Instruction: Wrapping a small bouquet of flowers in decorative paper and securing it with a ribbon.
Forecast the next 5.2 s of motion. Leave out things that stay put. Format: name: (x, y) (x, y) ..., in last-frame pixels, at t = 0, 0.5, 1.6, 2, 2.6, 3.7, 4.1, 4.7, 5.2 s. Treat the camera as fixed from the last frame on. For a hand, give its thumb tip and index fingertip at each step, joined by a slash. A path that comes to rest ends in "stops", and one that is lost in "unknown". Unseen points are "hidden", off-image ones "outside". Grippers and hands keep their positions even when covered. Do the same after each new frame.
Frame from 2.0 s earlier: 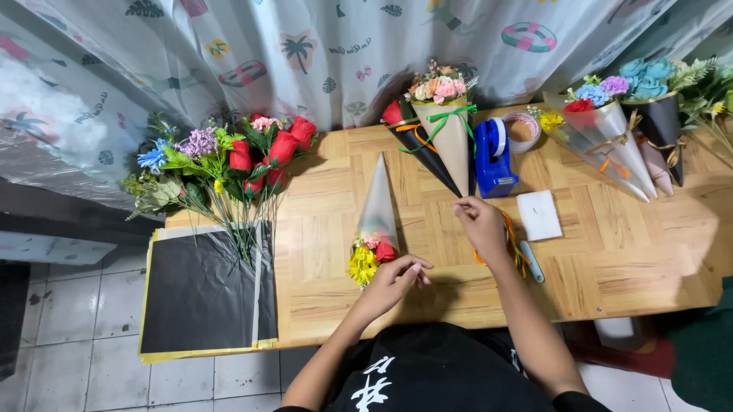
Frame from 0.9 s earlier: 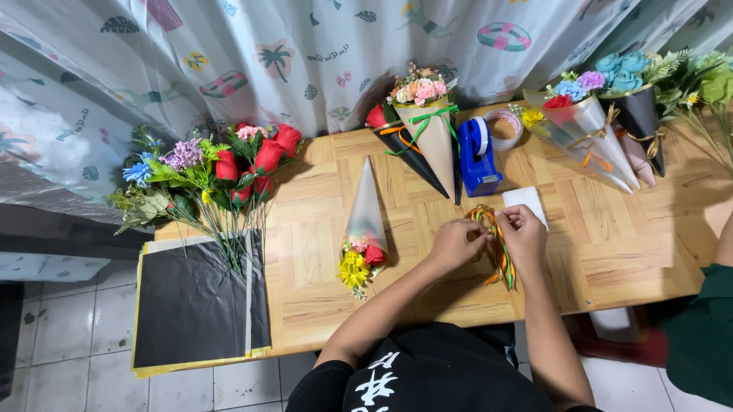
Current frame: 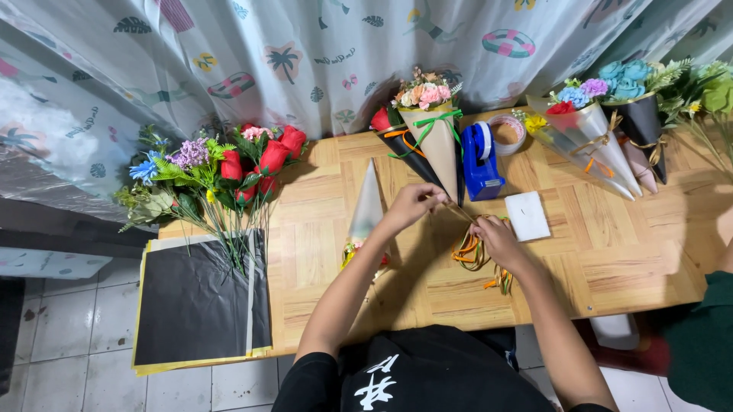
gold ribbon: (457, 211) (370, 179) (365, 200) (371, 212) (394, 230) (394, 221) (400, 226) (399, 228) (395, 215)
left hand: (443, 195)/(448, 197) (305, 142)/(310, 138) (339, 177)/(344, 170) (383, 216)/(386, 206) (381, 235)/(382, 235) (367, 225)/(370, 230) (364, 231)/(372, 235) (383, 216)/(387, 226) (387, 207)/(392, 201)
right hand: (473, 227)/(479, 237) (474, 231)/(476, 238) (389, 199)/(382, 197) (386, 211)/(385, 220) (412, 221)/(413, 233) (419, 217)/(415, 222) (434, 222)/(427, 228) (419, 222)/(413, 223) (402, 214)/(400, 209)

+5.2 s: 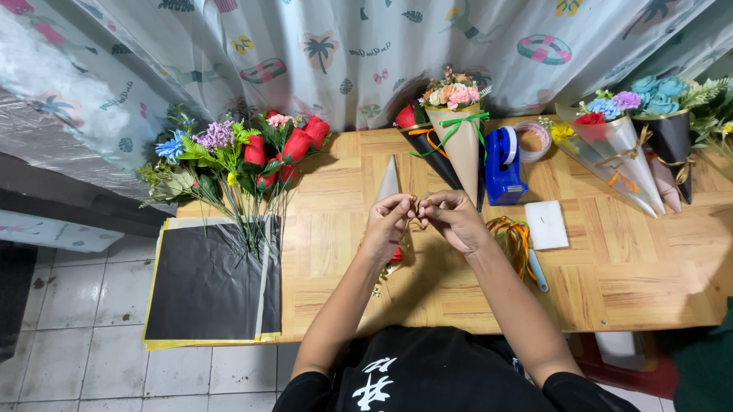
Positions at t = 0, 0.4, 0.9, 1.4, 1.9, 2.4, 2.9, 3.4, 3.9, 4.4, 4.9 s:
left hand: (410, 201)/(415, 196) (412, 201)/(417, 195) (416, 217)/(426, 204) (411, 231)/(412, 203) (398, 205)/(404, 203) (406, 213)/(403, 192) (409, 216)/(408, 195) (393, 213)/(405, 206) (409, 219)/(408, 213) (398, 213)/(398, 212) (381, 208)/(385, 207)
right hand: (425, 210)/(423, 205) (416, 212)/(421, 198) (412, 219)/(413, 203) (412, 221)/(411, 216) (409, 211)/(412, 206) (412, 207)/(417, 198) (414, 211)/(412, 211) (420, 212)/(417, 216) (415, 210)/(411, 213) (425, 203)/(420, 199) (432, 200)/(429, 201)

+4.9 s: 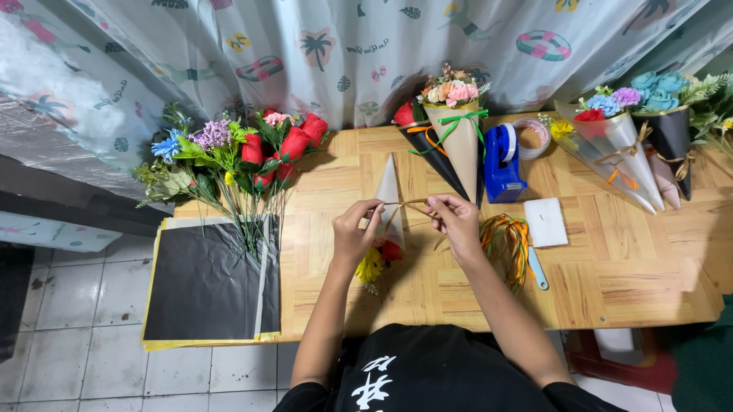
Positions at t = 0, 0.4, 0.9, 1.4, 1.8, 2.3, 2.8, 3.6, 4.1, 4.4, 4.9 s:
gold ribbon: (407, 204) (408, 204) (397, 211) (403, 214) (405, 213) (403, 214) (404, 214) (405, 211) (402, 209) (428, 196) (438, 196)
left hand: (379, 207)/(382, 206) (376, 203)/(383, 203) (382, 209)/(385, 199) (392, 224)/(395, 226) (381, 222)/(383, 213) (394, 206)/(393, 206) (394, 208)/(394, 208) (386, 208)/(391, 212) (399, 206)/(402, 208) (407, 216)/(367, 182) (382, 243)/(406, 205)
right hand: (430, 199)/(427, 199) (431, 203)/(424, 199) (404, 216)/(401, 219) (408, 215)/(406, 212) (411, 215)/(409, 215) (412, 212)/(408, 213) (416, 206)/(409, 208) (419, 201)/(417, 207) (405, 209)/(403, 207) (432, 194)/(433, 190) (447, 193)/(446, 191)

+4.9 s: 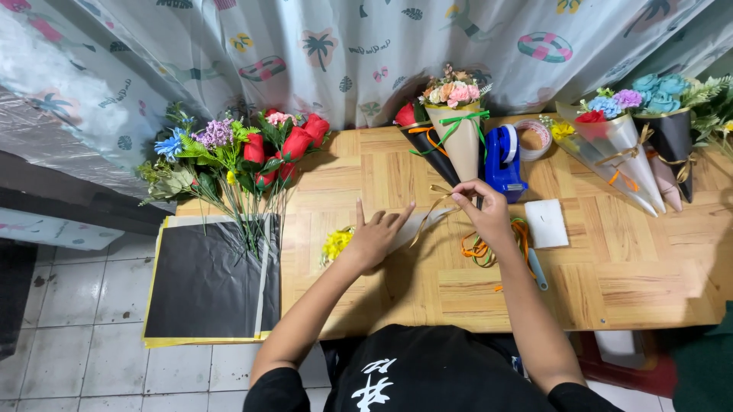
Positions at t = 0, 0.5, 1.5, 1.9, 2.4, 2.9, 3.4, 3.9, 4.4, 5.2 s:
yellow and red bouquet in translucent cone: (395, 235) (391, 223) (415, 220) stops
gold ribbon: (442, 198) (447, 249) (403, 204) (407, 203) (407, 203) (407, 203) (407, 203) (408, 201) (410, 202) (409, 210)
left hand: (385, 244)/(410, 206) (387, 240)/(425, 238) (389, 188)/(392, 185) (365, 202)/(373, 198) (364, 202)/(372, 198) (364, 203)/(371, 199) (365, 203)/(372, 199) (386, 205)/(389, 201) (405, 204)/(402, 200) (412, 213)/(412, 209)
right hand: (451, 195)/(450, 193) (451, 245)/(449, 246) (405, 203)/(407, 201) (436, 186)/(433, 184) (524, 181)/(527, 180) (527, 179)/(527, 177) (519, 193)/(521, 189) (517, 191)/(517, 191) (501, 202)/(499, 195) (412, 206)/(411, 204)

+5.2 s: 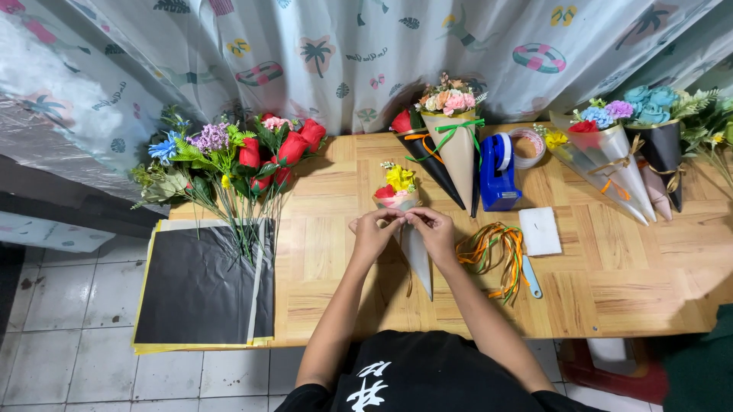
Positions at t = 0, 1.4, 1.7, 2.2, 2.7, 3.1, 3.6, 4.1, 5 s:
left hand: (406, 220)/(406, 216) (397, 219)/(400, 201) (393, 207)/(394, 199) (400, 214)/(395, 199) (400, 214)/(393, 198) (399, 214)/(392, 202) (400, 220)/(398, 209) (400, 214)/(397, 211) (400, 213)/(399, 210)
right hand: (406, 214)/(405, 211) (407, 217)/(411, 213) (409, 210)/(412, 209) (408, 209)/(411, 207) (416, 204)/(414, 197) (424, 220)/(421, 215) (412, 251)/(424, 239) (411, 249)/(421, 235) (406, 236)/(406, 217)

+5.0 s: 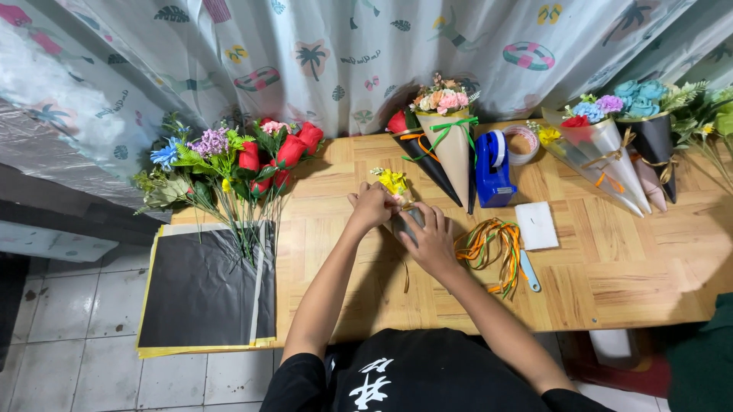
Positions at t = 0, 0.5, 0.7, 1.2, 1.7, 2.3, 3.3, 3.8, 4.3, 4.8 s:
yellow and red bouquet in translucent cone: (403, 223) (409, 227) (410, 228) (410, 217) (399, 209) (394, 211) (377, 197) (376, 203) (391, 215) (384, 209)
gold ribbon: (403, 207) (403, 208) (404, 208) (403, 196) (394, 208) (391, 210) (364, 197) (362, 199) (386, 208) (380, 206)
left hand: (397, 211)/(396, 208) (399, 215)/(393, 211) (400, 216)/(393, 210) (395, 183)/(391, 176) (359, 168)/(380, 174) (355, 178)/(369, 176) (334, 179)/(348, 173) (334, 195)/(346, 189) (362, 187)/(371, 191) (346, 191)/(348, 190)
right hand: (403, 233)/(402, 214) (420, 269)/(435, 239) (433, 279)/(440, 257) (443, 258)/(437, 267) (441, 258)/(430, 257) (447, 241)/(434, 257) (451, 216)/(446, 214) (441, 211)/(438, 202) (415, 218)/(419, 188) (412, 214)/(412, 212)

